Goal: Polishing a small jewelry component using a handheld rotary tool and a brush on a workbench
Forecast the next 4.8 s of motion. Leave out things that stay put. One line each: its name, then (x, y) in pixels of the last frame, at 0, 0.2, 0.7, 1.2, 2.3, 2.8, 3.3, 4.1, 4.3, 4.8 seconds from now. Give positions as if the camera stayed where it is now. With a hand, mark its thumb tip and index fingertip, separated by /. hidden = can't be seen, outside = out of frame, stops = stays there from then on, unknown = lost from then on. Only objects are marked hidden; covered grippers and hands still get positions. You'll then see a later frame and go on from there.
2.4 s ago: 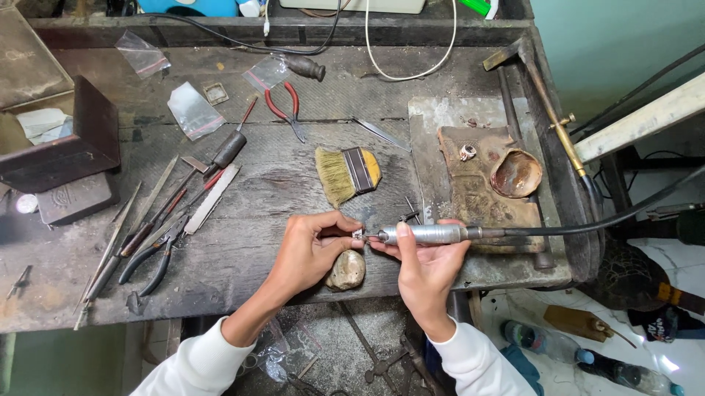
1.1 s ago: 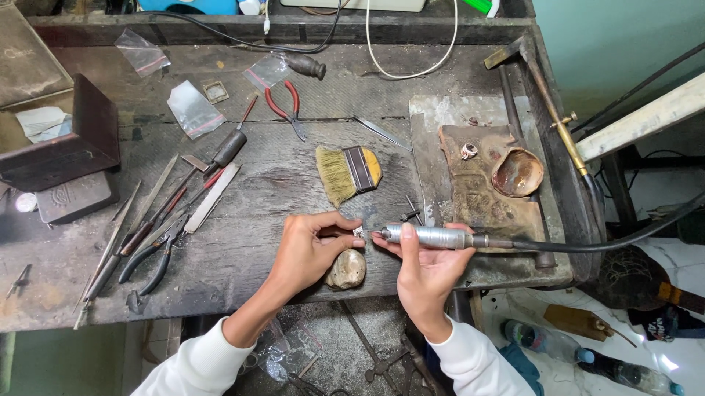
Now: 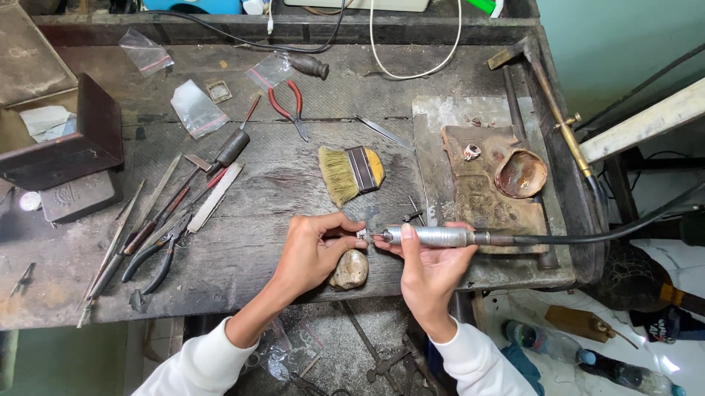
silver rotary tool handpiece: (431, 236) (431, 237) (430, 236) (434, 237) (415, 244) stops
small silver jewelry piece: (362, 233) (362, 233) (361, 233) (360, 229) (344, 243) stops
left hand: (362, 238)/(362, 235) (364, 239)/(362, 235) (365, 239)/(361, 236) (359, 238)/(363, 222) (350, 257)/(344, 244) (351, 255)/(345, 244) (350, 255)/(344, 247) (349, 255)/(341, 250) stops
right hand: (406, 230)/(440, 227) (406, 230)/(440, 227) (405, 229)/(439, 228) (411, 232)/(444, 228) (391, 249)/(424, 235) (390, 249)/(429, 238) (386, 251)/(429, 238) (387, 246)/(426, 233) stops

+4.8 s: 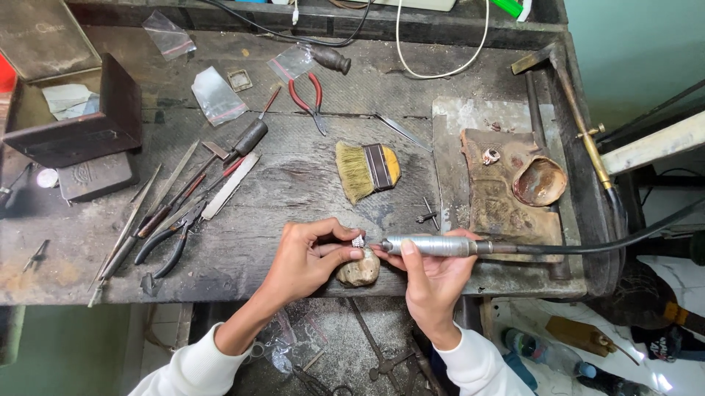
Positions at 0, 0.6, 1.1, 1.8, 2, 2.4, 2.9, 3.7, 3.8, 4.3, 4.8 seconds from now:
left hand: (361, 252)/(352, 249) (360, 252)/(352, 248) (360, 252)/(352, 249) (362, 254)/(361, 238) stops

